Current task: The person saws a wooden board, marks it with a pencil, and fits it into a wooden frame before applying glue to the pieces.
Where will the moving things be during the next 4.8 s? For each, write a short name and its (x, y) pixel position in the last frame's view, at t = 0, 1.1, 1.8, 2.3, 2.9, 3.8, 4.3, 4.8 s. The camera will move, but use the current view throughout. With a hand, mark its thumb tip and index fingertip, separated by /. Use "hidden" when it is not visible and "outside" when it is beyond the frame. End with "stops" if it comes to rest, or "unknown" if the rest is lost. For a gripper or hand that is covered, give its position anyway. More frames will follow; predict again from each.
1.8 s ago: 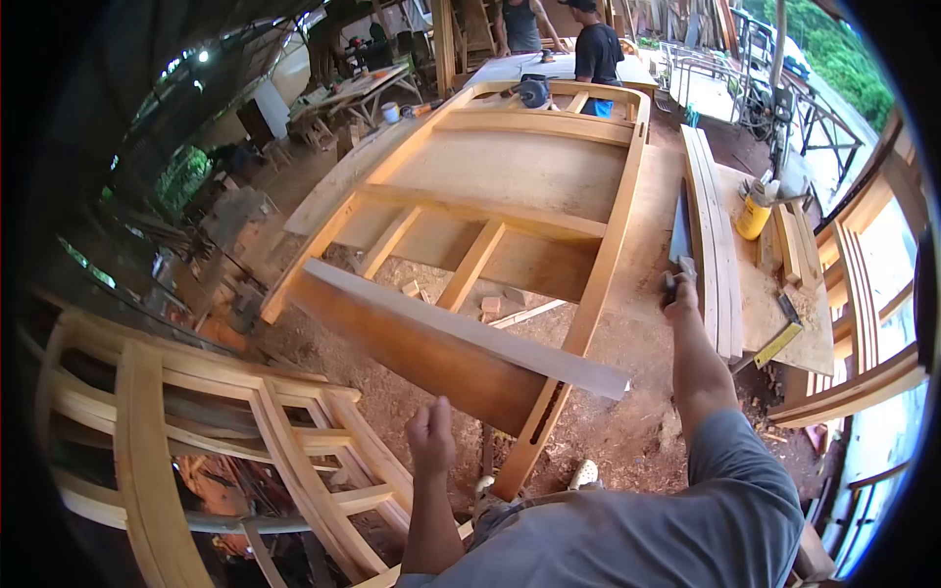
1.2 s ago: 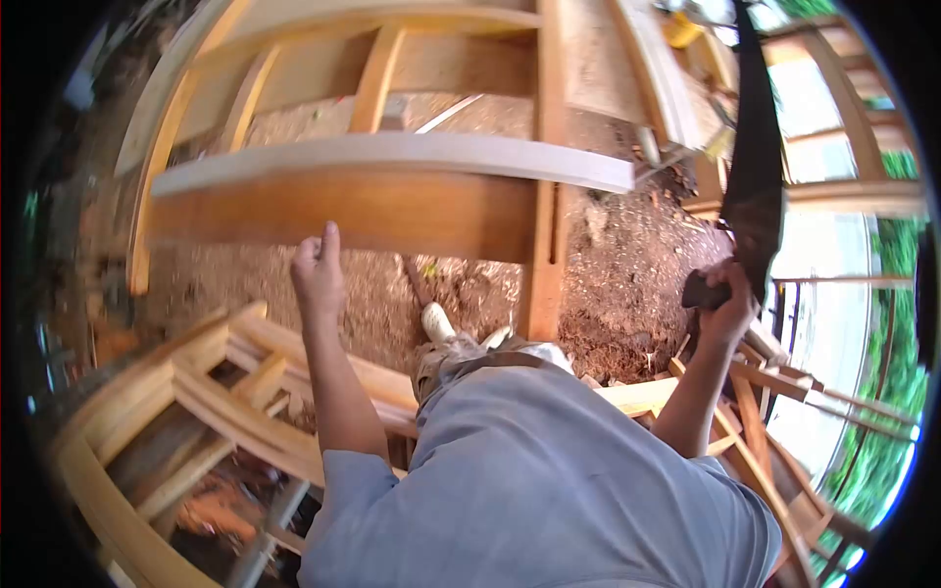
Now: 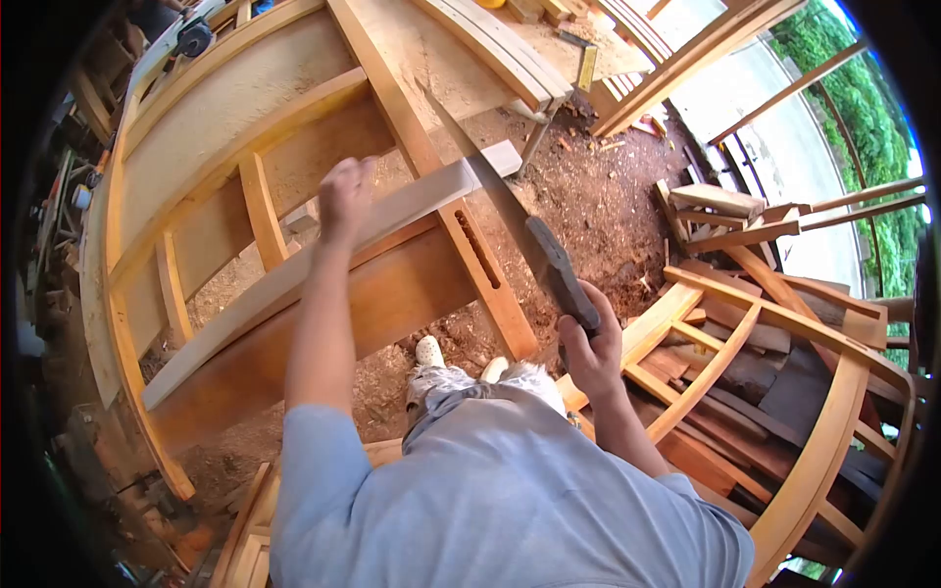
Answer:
hand saw with dark handle: (515, 213) (536, 251) (499, 192) (492, 179) (479, 161) (525, 244) (479, 168) (469, 149)
left hand: (371, 156)/(356, 180) (455, 158)/(410, 175) (455, 159)/(409, 173) (444, 155)/(409, 170) (425, 161)/(413, 172) stops
right hand: (562, 317)/(571, 280) (580, 348)/(597, 304) (538, 270)/(544, 231) (530, 244)/(537, 206) (511, 205)/(517, 174) (572, 331)/(580, 281) (508, 228)/(515, 188) (495, 203)/(502, 163)

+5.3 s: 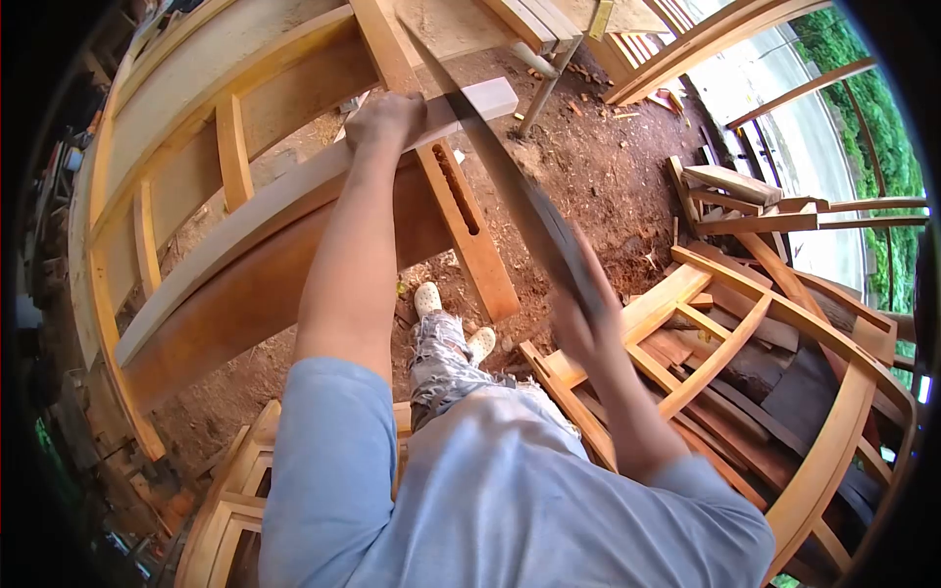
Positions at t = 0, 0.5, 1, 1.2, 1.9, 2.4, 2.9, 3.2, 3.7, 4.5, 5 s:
hand saw with dark handle: (507, 176) (467, 107) (441, 62) (505, 177) (542, 236) (453, 86) (538, 233) (470, 119) (455, 73) (456, 72) (463, 57)
long pale wooden board: (294, 191) (287, 198) (286, 196) (289, 195) (292, 189) (291, 190) (297, 191) (290, 195) (280, 202) (274, 194) (237, 203)
left hand: (409, 89)/(389, 104) (407, 89)/(394, 101) (411, 97)/(395, 103) (407, 91)/(393, 102) (408, 94)/(399, 97) (409, 105)/(406, 105) (410, 90)/(395, 98) (407, 97)/(392, 104) (415, 92)/(405, 109) (290, 200)/(258, 182) (398, 101)/(363, 108)
right hand: (566, 287)/(577, 228) (511, 187)/(525, 134) (473, 115)/(491, 68) (555, 296)/(570, 235) (604, 383)/(623, 324) (488, 164)/(500, 120) (588, 366)/(611, 309) (528, 214)/(536, 164) (486, 159)/(508, 111) (493, 159)/(512, 110) (509, 132)/(522, 103)

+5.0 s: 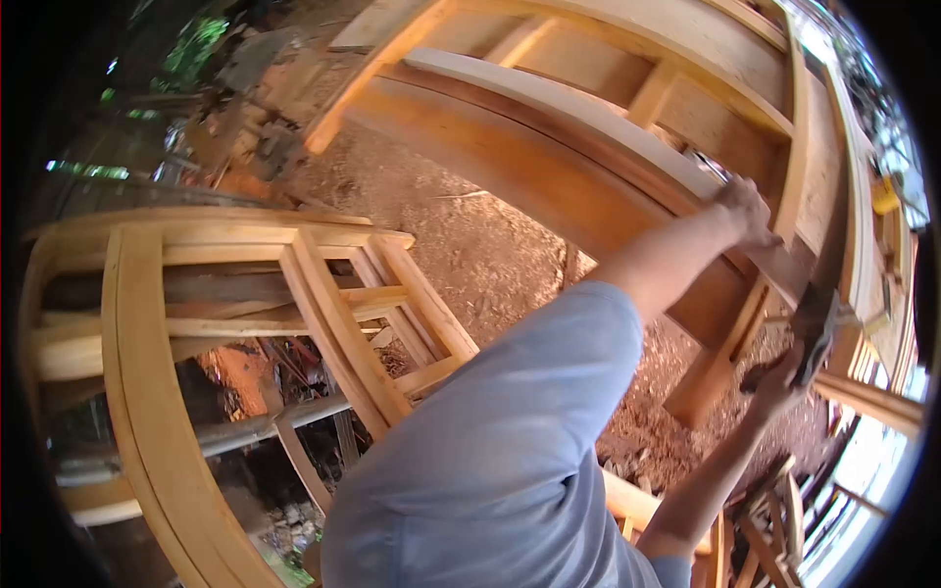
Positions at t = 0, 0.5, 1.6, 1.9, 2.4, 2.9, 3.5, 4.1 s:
hand saw with dark handle: (826, 272) (825, 281) (821, 306) (764, 409) (815, 331) (808, 334) (830, 230) (837, 183)
long pale wooden board: (625, 135) (669, 169) (699, 195) (688, 185) (685, 195) (655, 182) (707, 103) (726, 93)
dark pencil: hidden hidden hidden hidden hidden (602, 113) (633, 46) (699, 53)
left hand: (776, 240)/(751, 208) (797, 251)/(763, 222) (789, 250)/(754, 226) (787, 238)/(756, 210) (795, 256)/(762, 229) (644, 203)/(650, 164) (687, 105)/(688, 79) (734, 98)/(735, 89)
right hand: (799, 341)/(815, 333) (804, 329)/(830, 320) (790, 364)/(820, 354) (686, 509)/(738, 494) (786, 396)/(813, 380) (771, 416)/(797, 402) (806, 288)/(829, 281) (826, 239)/(846, 233)

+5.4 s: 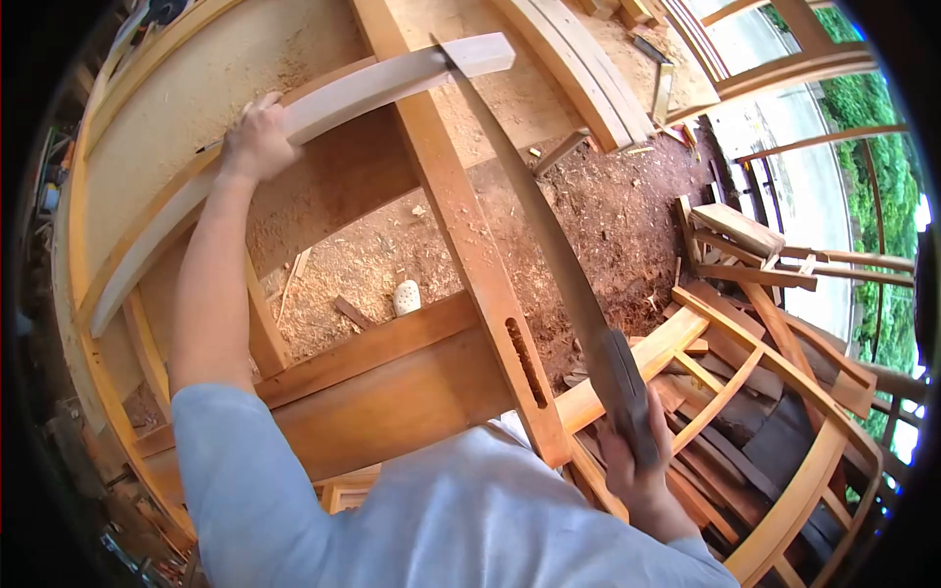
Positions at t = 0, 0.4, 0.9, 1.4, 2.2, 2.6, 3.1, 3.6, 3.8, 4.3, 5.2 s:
hand saw with dark handle: (562, 262) (473, 85) (432, 6) (458, 64) (487, 110) (555, 262) (539, 226) (477, 100) (550, 238) (461, 62) (545, 240)
left hand: (292, 137)/(283, 105) (287, 134)/(277, 113) (286, 143)/(277, 107) (288, 144)/(279, 111) (319, 138)/(279, 93) (321, 128)/(277, 108) (320, 133)/(280, 102) stops
right hand: (616, 428)/(647, 374) (520, 179)/(536, 124) (458, 69)/(475, 33) (486, 148)/(504, 96) (531, 191)/(542, 142) (604, 429)/(629, 378) (589, 369)/(609, 306) (513, 185)/(534, 128) (603, 393)/(621, 335) (489, 126)/(504, 84) (595, 401)/(615, 349)

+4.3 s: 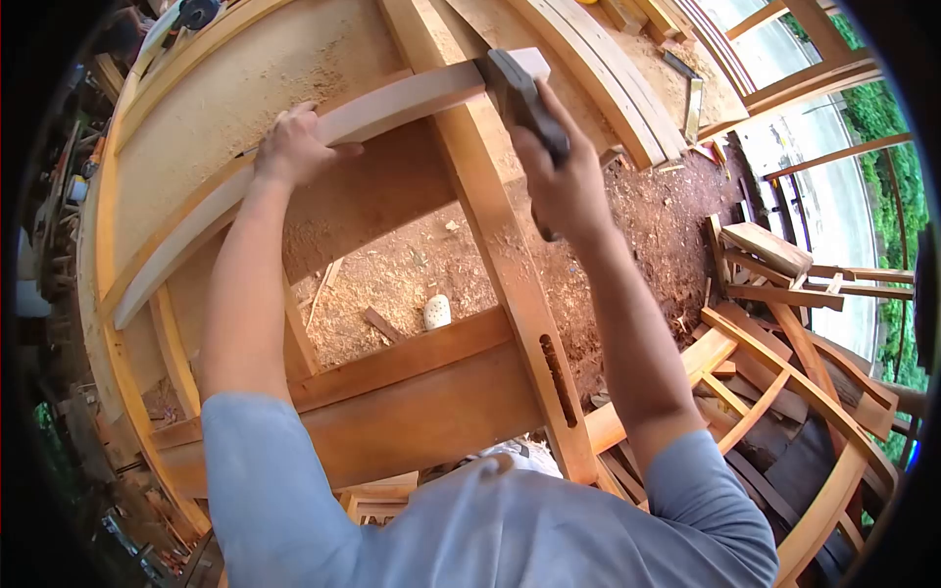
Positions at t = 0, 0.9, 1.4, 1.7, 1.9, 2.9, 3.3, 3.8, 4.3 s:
hand saw with dark handle: (500, 76) (583, 259) (490, 50) (587, 252) (514, 107) (563, 254) (516, 137) (483, 63) (489, 79)
left hand: (361, 145)/(317, 119) (353, 145)/(311, 103) (359, 140)/(315, 116) (358, 142)/(315, 117) (358, 141)/(314, 119) (356, 147)/(315, 115) (351, 126)/(313, 106) (337, 110)/(315, 119) (336, 104)/(313, 113)
right hand: (528, 141)/(542, 100) (625, 421)/(647, 369) (500, 99)/(518, 64) (629, 412)/(652, 355) (535, 168)/(549, 122) (617, 399)/(642, 342) (554, 235)/(576, 173) (515, 142)/(534, 97) (520, 149)/(537, 102)

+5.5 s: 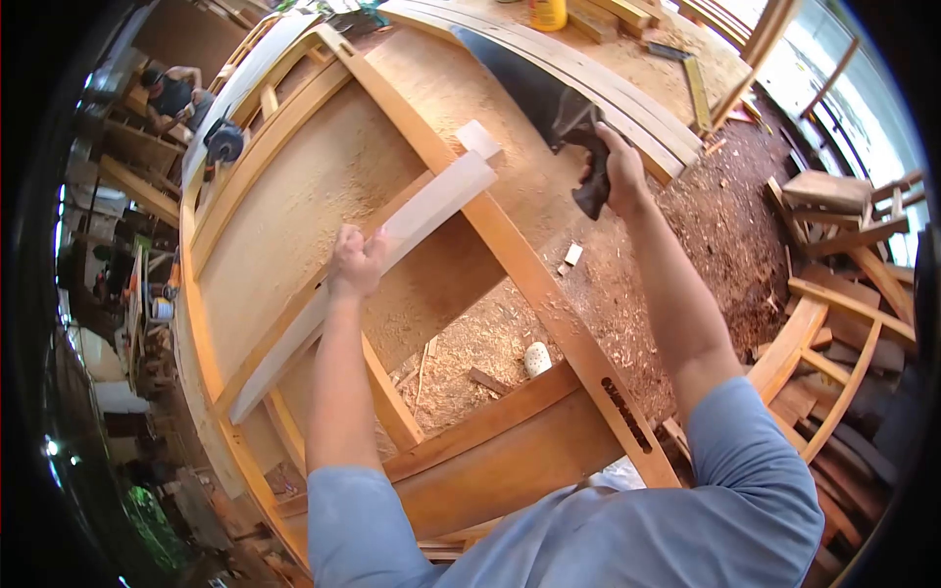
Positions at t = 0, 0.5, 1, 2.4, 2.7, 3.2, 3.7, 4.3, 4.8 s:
hand saw with dark handle: (537, 100) (536, 120) (536, 120) (536, 120) (536, 120) (536, 120) (536, 120) (536, 120) hidden
long pale wooden board: (356, 265) (351, 275) (344, 279) (386, 496) (374, 549) (372, 544) (378, 545) (402, 541) (343, 552)
small pale wood offcut: (479, 141) (474, 136) (613, 310) hidden hidden hidden hidden hidden hidden
dark pencil: hidden hidden (297, 305) (319, 517) (346, 544) (366, 538) (359, 544) (337, 551) (350, 534)
left hand: (380, 227)/(365, 238) (387, 229)/(367, 247) (374, 259)/(352, 263) (356, 521)/(356, 526) (379, 547)/(378, 552) (390, 544)/(390, 542) (393, 549)/(387, 548) (386, 553)/(372, 549) (323, 534)/(345, 513)
right hand: (596, 124)/(588, 136) (478, 141)/(491, 113) (631, 311)/(622, 293) (644, 364)/(656, 366) (411, 500)/(379, 467) (307, 533)/(281, 515) (183, 431)/(199, 455) (354, 442)/(343, 424) (358, 541)/(354, 527)

